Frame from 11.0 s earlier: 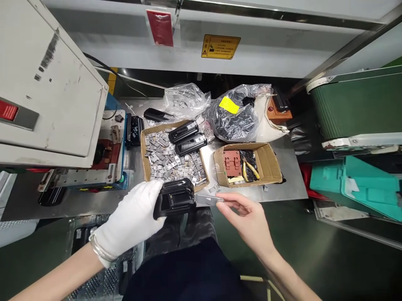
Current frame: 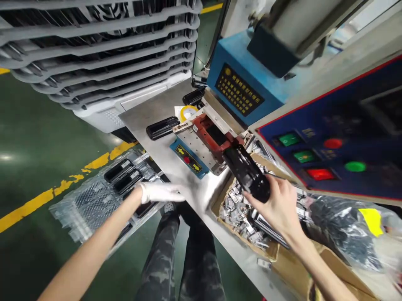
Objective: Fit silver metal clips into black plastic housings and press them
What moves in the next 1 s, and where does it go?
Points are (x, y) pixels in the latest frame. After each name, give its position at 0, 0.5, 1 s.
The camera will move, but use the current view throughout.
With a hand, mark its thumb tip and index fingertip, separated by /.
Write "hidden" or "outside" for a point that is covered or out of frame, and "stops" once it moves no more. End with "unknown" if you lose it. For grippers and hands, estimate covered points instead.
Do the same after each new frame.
black plastic housing: (247, 172) (223, 137) (217, 134)
right hand: (243, 192)/(260, 175) (221, 147)/(235, 138) (214, 145)/(230, 142)

